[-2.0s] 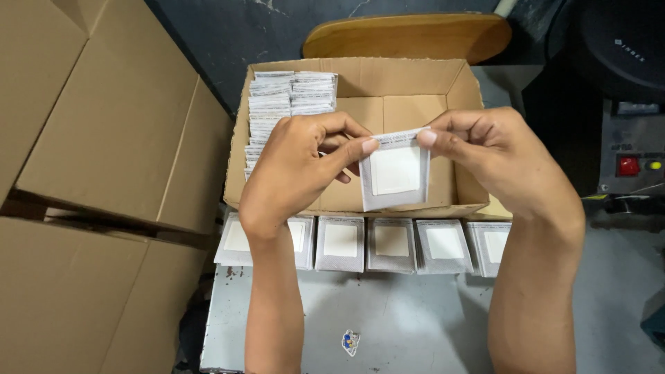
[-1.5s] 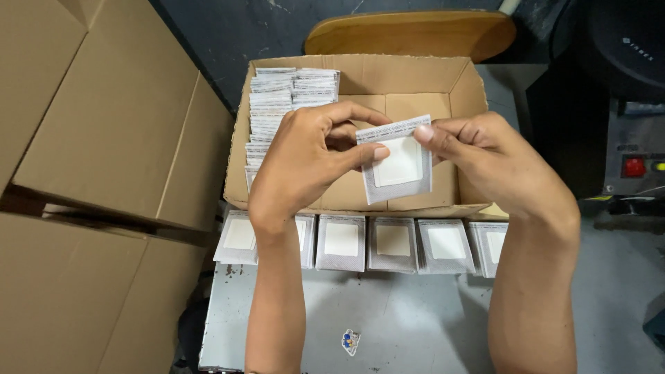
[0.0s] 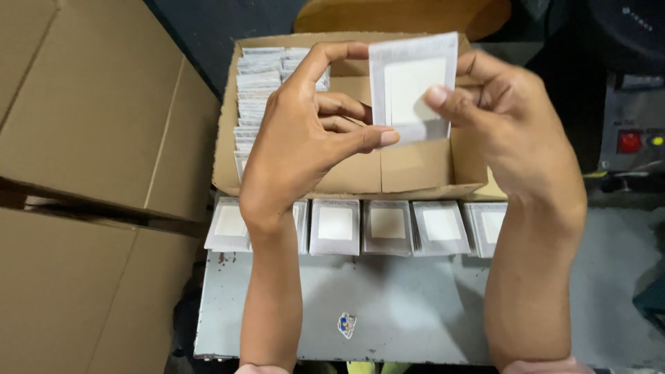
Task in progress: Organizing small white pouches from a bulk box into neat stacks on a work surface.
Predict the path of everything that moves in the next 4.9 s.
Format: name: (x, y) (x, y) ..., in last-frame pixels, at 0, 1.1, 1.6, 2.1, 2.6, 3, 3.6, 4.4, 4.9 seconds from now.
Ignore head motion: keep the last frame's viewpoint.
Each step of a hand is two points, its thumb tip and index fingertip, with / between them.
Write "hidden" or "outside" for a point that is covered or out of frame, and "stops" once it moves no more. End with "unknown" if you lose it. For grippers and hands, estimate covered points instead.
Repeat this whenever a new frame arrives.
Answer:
small white pouch: (412, 89) (389, 124) (389, 129) (388, 165) (386, 253) (388, 252) (385, 257) (383, 269) (383, 269)
left hand: (399, 137)/(367, 61) (377, 151)/(366, 120) (375, 150)/(356, 149) (320, 221)/(318, 202) (339, 265)/(339, 248) (352, 266)/(345, 260) (349, 262)/(342, 257) (329, 267)/(330, 259) (284, 206)/(290, 199)
right hand: (429, 92)/(422, 76) (443, 109)/(434, 144) (417, 122)/(414, 128) (405, 161)/(424, 165) (404, 253)/(420, 219) (408, 254)/(408, 241) (394, 279)/(393, 255) (401, 256)/(404, 246) (389, 244)/(391, 241)

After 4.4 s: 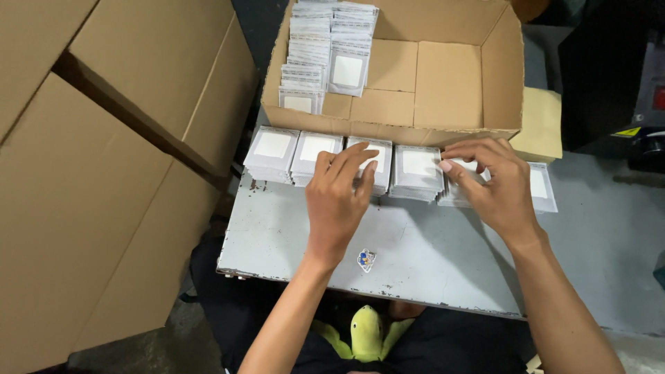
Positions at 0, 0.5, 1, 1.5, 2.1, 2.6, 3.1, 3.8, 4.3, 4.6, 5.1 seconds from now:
small white pouch: (348, 72) (348, 72) (348, 72) (349, 75) (396, 48) (444, 144) (443, 162) (456, 161) (460, 134) (459, 122) (453, 133)
left hand: (372, 163)/(374, 155) (338, 99)/(347, 88) (327, 54)/(343, 41) (326, 59)/(344, 48) (381, 31)/(370, 18) (437, 125)/(430, 131) (436, 140)/(430, 150) (449, 164)/(429, 162) (445, 156)/(432, 131) (441, 145)/(429, 126) (432, 140)/(423, 153)
right hand: (440, 165)/(443, 156) (434, 141)/(436, 139) (383, 72)/(377, 63) (359, 73)/(361, 63) (413, 38)/(417, 24) (450, 123)/(452, 129) (451, 146)/(452, 147) (463, 141)/(463, 143) (458, 142)/(465, 137) (449, 154)/(465, 126) (469, 138)/(478, 112)

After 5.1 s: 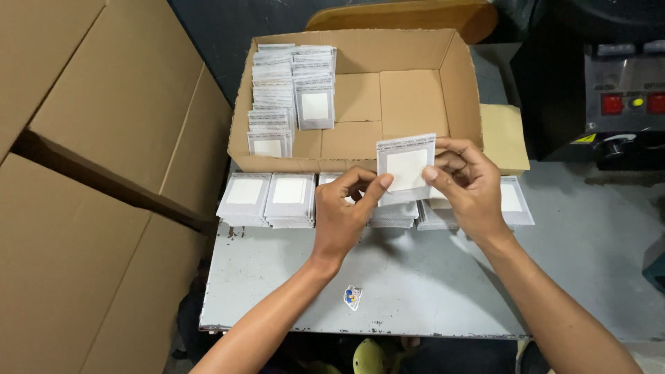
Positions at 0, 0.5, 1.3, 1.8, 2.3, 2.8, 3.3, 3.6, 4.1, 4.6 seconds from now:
small white pouch: (406, 169) (393, 170) (400, 183) (418, 166) (410, 167) (385, 174) (398, 200) (398, 210) (412, 202) (409, 185)
left hand: (389, 177)/(383, 189) (376, 168)/(374, 184) (378, 171)/(380, 188) (408, 204)/(400, 179) (393, 180)/(385, 178) (360, 161)/(366, 174) (377, 172)/(381, 191) (393, 176)/(391, 194) (405, 197)/(393, 196) (401, 191)/(387, 191)
right hand: (427, 168)/(432, 142) (411, 190)/(424, 143) (412, 177)/(416, 180) (437, 155)/(437, 160) (394, 194)/(404, 186) (419, 172)/(402, 188) (440, 171)/(418, 157) (414, 199)/(404, 185) (411, 189)/(416, 188) (441, 159)/(434, 168)

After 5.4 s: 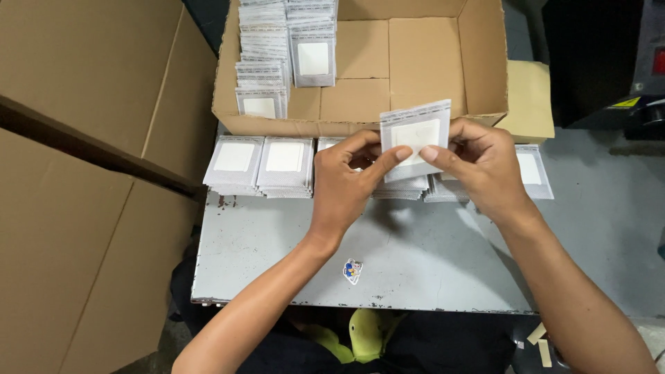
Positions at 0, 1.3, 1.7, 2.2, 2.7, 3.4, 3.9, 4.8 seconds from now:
small white pouch: (415, 141) (409, 124) (409, 126) (406, 173) (400, 165) stops
left hand: (410, 148)/(395, 152) (397, 140)/(380, 117) (393, 136)/(386, 117) (377, 131)/(375, 124) (387, 151)/(384, 141) (374, 139)/(374, 130) (384, 155)/(382, 138) (311, 106)/(319, 88)
right hand: (418, 150)/(425, 151) (431, 141)/(436, 122) (442, 132)/(444, 119) (422, 171)/(422, 163) (426, 166)/(425, 151) (428, 162)/(427, 148) (430, 158)/(426, 145) (429, 140)/(432, 136)

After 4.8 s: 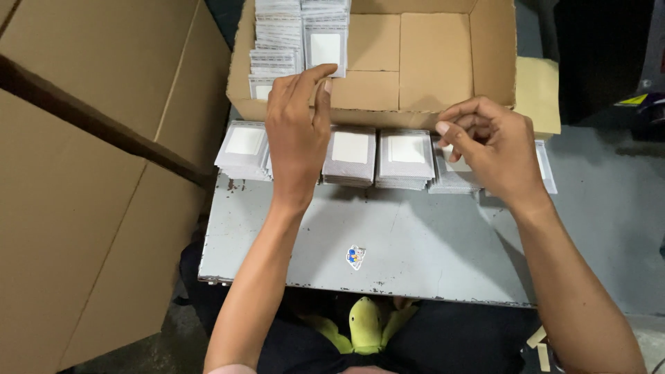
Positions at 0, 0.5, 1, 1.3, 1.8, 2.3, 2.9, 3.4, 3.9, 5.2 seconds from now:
small white pouch: (325, 49) (325, 49) (325, 49) (325, 49) (333, 67) (366, 33) (420, 119) (434, 147) (435, 152) (433, 110)
left hand: (325, 87)/(333, 70) (285, 103)/(304, 77) (282, 98)/(293, 74) (281, 81)/(293, 71) (281, 73)/(295, 65) (294, 74)/(297, 62) (424, 99)/(412, 94) (422, 115)/(422, 126) (424, 136)/(412, 140) (428, 128)/(421, 112)
right hand: (437, 127)/(441, 122) (447, 100)/(445, 103) (351, 68)/(349, 69) (334, 55)/(340, 45) (327, 62)/(350, 57) (373, 17)/(376, 14) (422, 93)/(427, 86) (454, 111)/(446, 110) (447, 141)/(453, 117) (470, 110)/(457, 108)

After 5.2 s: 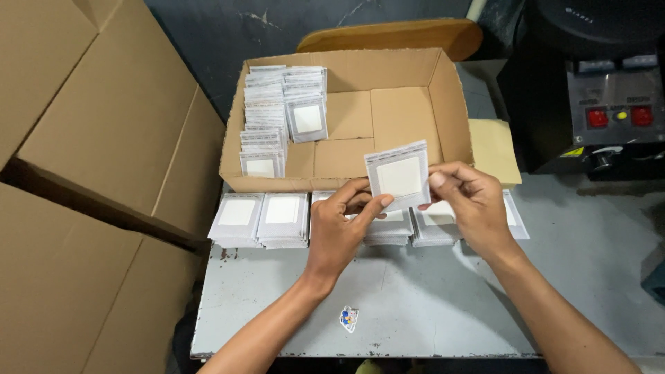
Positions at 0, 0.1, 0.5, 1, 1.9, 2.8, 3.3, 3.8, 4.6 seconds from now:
small white pouch: (399, 178) (409, 186) (407, 198) (410, 178) (415, 223) (392, 182) (390, 177) (406, 202) (400, 213)
left hand: (393, 198)/(386, 185) (396, 205)/(389, 193) (388, 200)/(386, 217) (403, 204)/(386, 205) (395, 204)/(400, 223) (400, 209)/(384, 192) (393, 201)/(381, 183) (409, 217)/(396, 196) (383, 194)/(392, 203)
right hand: (429, 177)/(419, 176) (433, 178)/(426, 172) (424, 184)/(422, 185) (405, 207)/(418, 162) (420, 220)/(407, 161) (407, 199)/(411, 182) (414, 189)/(410, 175) (425, 188)/(430, 192) (418, 183)/(414, 196)

